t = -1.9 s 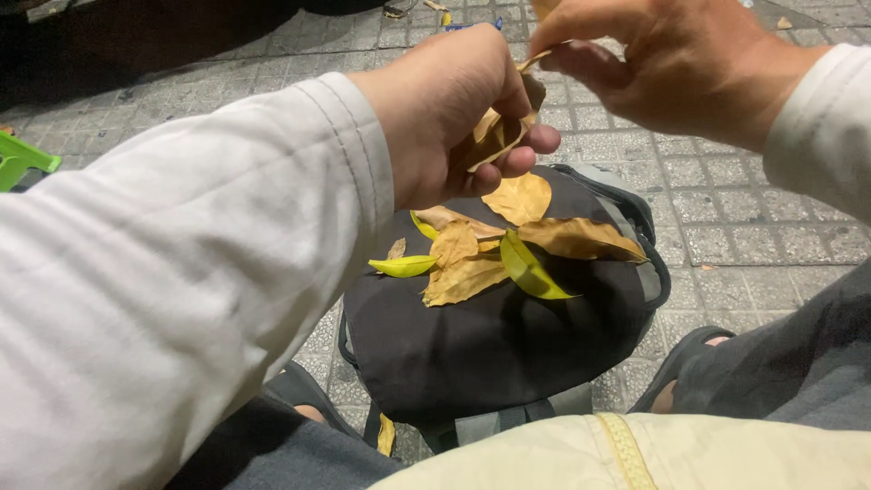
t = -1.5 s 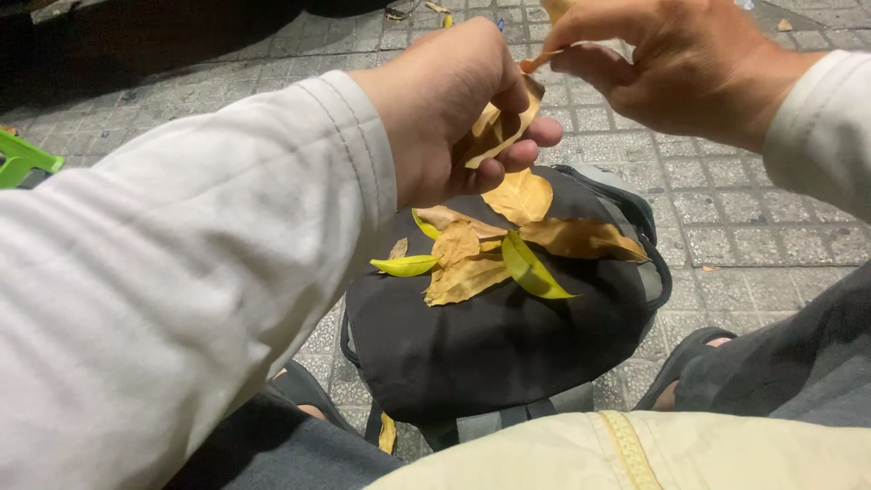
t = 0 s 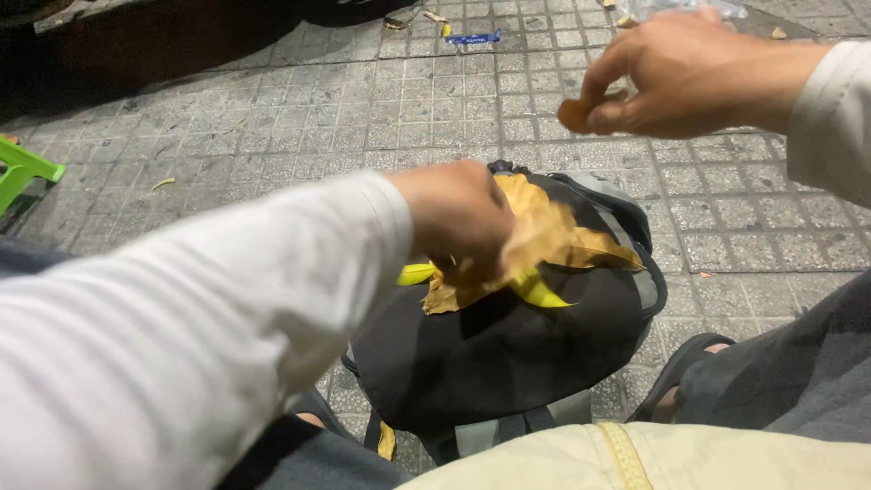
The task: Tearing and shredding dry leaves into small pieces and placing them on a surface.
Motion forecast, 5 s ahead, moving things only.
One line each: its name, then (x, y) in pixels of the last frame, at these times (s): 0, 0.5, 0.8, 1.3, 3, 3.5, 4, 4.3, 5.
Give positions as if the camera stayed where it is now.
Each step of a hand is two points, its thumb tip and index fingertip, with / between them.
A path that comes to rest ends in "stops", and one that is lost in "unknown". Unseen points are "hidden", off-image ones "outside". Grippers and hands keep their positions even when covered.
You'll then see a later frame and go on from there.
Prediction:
long flat tan dry leaf: (528, 242) (495, 268) stops
curved orange-brown dry leaf: (577, 116) (573, 133) (568, 136) (571, 134) hidden hidden (535, 58) (537, 72) (553, 79)
curled pale tan dry leaf: (456, 229) (456, 229) (456, 229) (462, 230) (556, 93) (517, 87) (502, 91) (503, 93) (519, 101)
left hand: (472, 270)/(485, 265) (414, 206)/(416, 195) (408, 219)/(443, 185) (432, 239)/(446, 222) (516, 92)/(530, 113) (481, 88)/(515, 93) (466, 95)/(513, 93) (470, 100)/(507, 98) (470, 83)/(505, 98)
right hand: (573, 132)/(588, 123) (570, 146)/(584, 139) (565, 154)/(577, 149) (559, 153)/(577, 149) unknown

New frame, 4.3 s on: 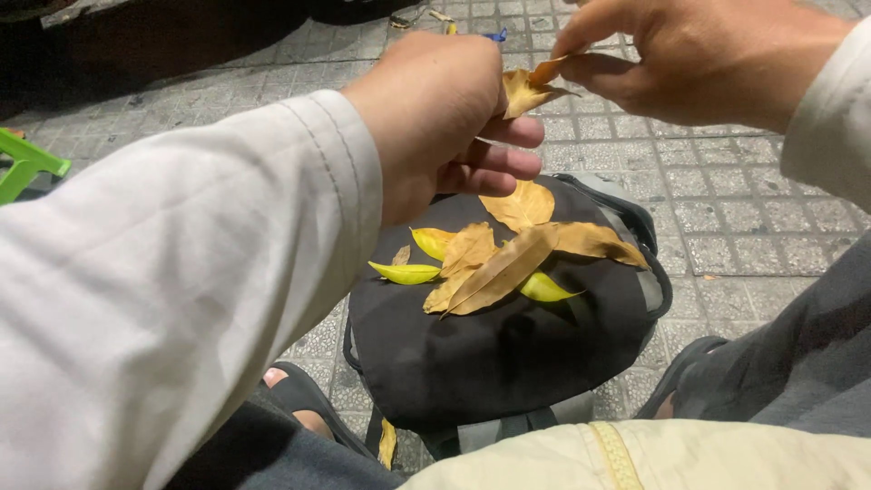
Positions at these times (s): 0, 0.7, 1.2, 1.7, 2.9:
curved orange-brown dry leaf: (548, 71) (564, 78) (535, 75) (532, 85) (593, 90)
curled pale tan dry leaf: (524, 93) (534, 96) (519, 97) (515, 108) (528, 101)
left hand: (481, 99)/(518, 97) (481, 83)/(516, 97) (480, 78)/(519, 88) (493, 127)/(518, 106) (483, 118)/(502, 108)
right hand: (553, 73)/(548, 78) (571, 85)/(564, 87) (560, 91)/(551, 86) (554, 92)/(540, 92) (597, 94)/(592, 91)

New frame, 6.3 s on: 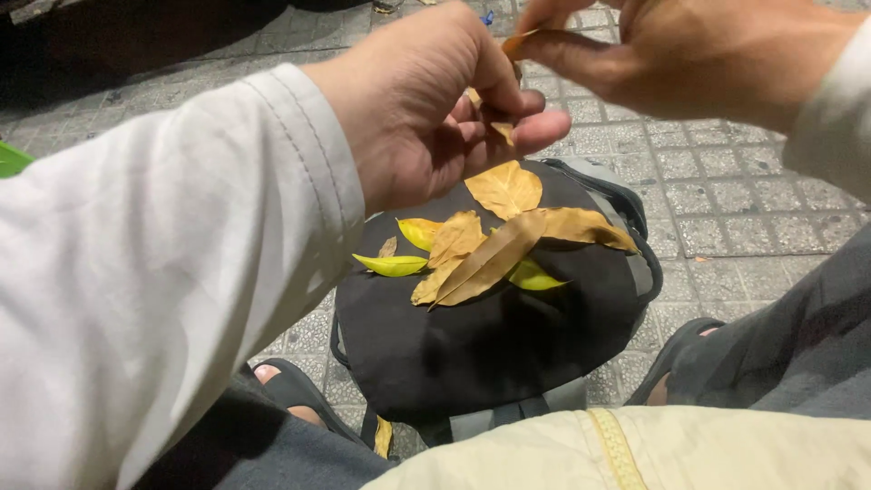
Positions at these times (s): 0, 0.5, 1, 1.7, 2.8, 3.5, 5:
curved orange-brown dry leaf: (517, 44) (515, 43) (513, 42) (512, 42) (523, 79) (508, 94) (525, 111)
curled pale tan dry leaf: (490, 109) (496, 81) (486, 110) (487, 112) (500, 116) (494, 128) (499, 139)
left hand: (517, 109)/(524, 82) (508, 112)/(516, 78) (510, 113)/(520, 78) (511, 116)/(519, 85) (494, 146)/(511, 122) (482, 160)/(501, 136) (481, 176)/(491, 160)

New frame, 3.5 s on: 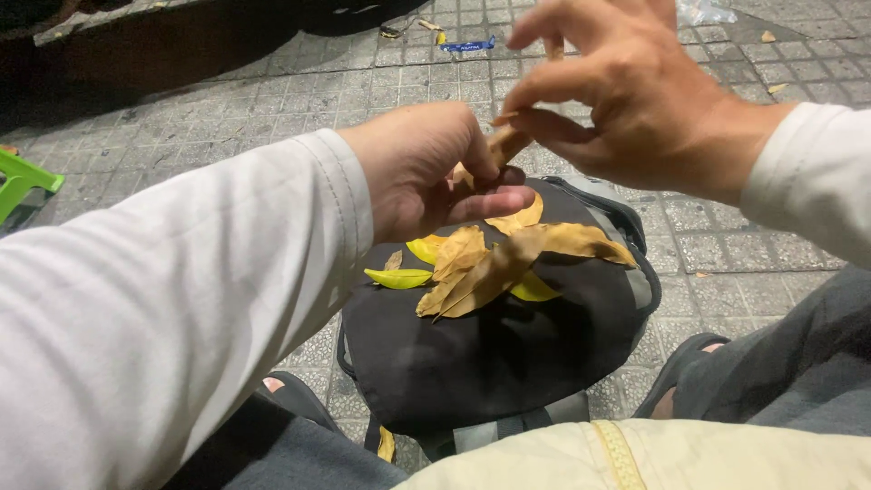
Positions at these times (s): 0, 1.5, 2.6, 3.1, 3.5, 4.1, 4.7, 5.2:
curved orange-brown dry leaf: (509, 118) (525, 133) (569, 154) (584, 144) (588, 132) (559, 147) (562, 155) (535, 135)
curled pale tan dry leaf: (495, 150) (500, 159) (509, 140) (511, 136) (485, 90) (506, 96) (506, 102) (468, 100)
left hand: (484, 180)/(502, 157) (483, 195)/(492, 179) (506, 186)/(513, 153) (499, 183)/(508, 155) (453, 137)/(473, 123) (503, 90)/(491, 146) (502, 117)/(505, 122) (463, 109)/(454, 110)
right hand: (513, 119)/(522, 119) (518, 150)/(537, 149) (521, 135)/(535, 159) (536, 126)/(548, 151) (560, 109)/(550, 120) (534, 99)/(521, 116) (523, 108)/(522, 128) (519, 126)/(530, 129)

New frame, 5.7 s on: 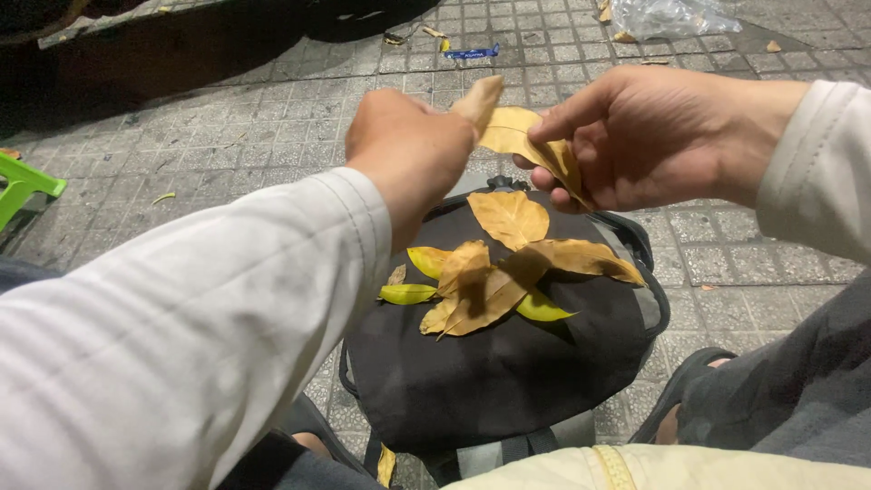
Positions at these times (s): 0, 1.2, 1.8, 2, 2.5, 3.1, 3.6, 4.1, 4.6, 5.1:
curved orange-brown dry leaf: (533, 142) (521, 111) (502, 121) (515, 98) (505, 122) (544, 106) (511, 97) (525, 94) (519, 122) (526, 143)
curled pale tan dry leaf: (475, 108) (482, 148) (489, 158) (492, 146) (492, 159) (492, 143) (491, 152) (507, 125) (511, 151) hidden
left hand: (488, 103)/(460, 140) (475, 171)/(479, 148) (481, 176)/(491, 144) (480, 178)/(477, 151) (484, 185)/(482, 156) (466, 182)/(468, 152) (479, 160)/(502, 159) (507, 176)/(526, 149) (498, 182)/(520, 157) (496, 177)/(517, 157)
right hand: (527, 137)/(538, 140) (522, 114)/(529, 121) (517, 135)/(519, 120) (533, 126)/(533, 117) (525, 146)/(518, 133) (550, 126)/(557, 118) (518, 119)/(518, 114) (536, 122)/(539, 112) (541, 152)/(538, 139) (547, 162)/(542, 152)

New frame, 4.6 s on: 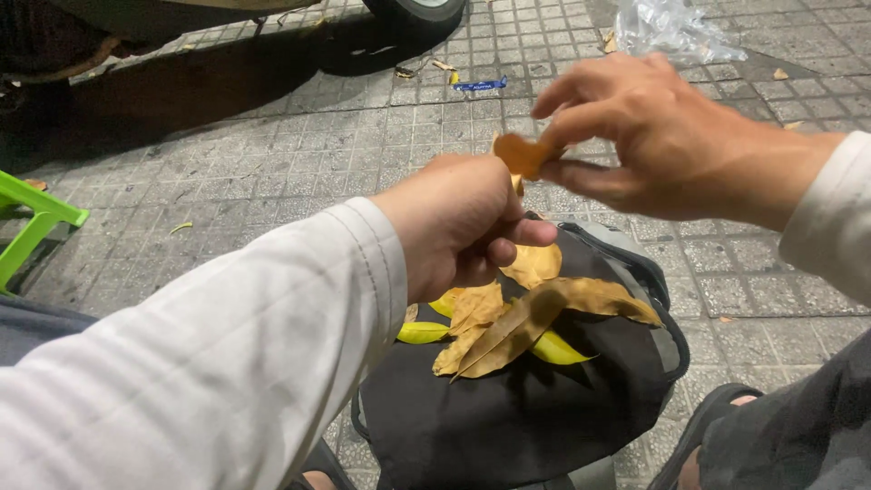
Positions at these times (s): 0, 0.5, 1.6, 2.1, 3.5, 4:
curved orange-brown dry leaf: (524, 154) (531, 174) (531, 164) (597, 160) (572, 163) (574, 166)
curled pale tan dry leaf: (516, 184) hidden (524, 191) (531, 119) hidden hidden
left hand: (504, 216)/(525, 188) (502, 214)/(522, 191) (504, 211)/(522, 193) (533, 173)/(548, 175) (418, 67)/(441, 144) (451, 76)/(457, 136)
right hand: (547, 184)/(543, 171) (552, 193)/(547, 183) (554, 190)/(553, 178) (582, 133)/(559, 133) (538, 146)/(559, 154) (545, 148)/(560, 154)

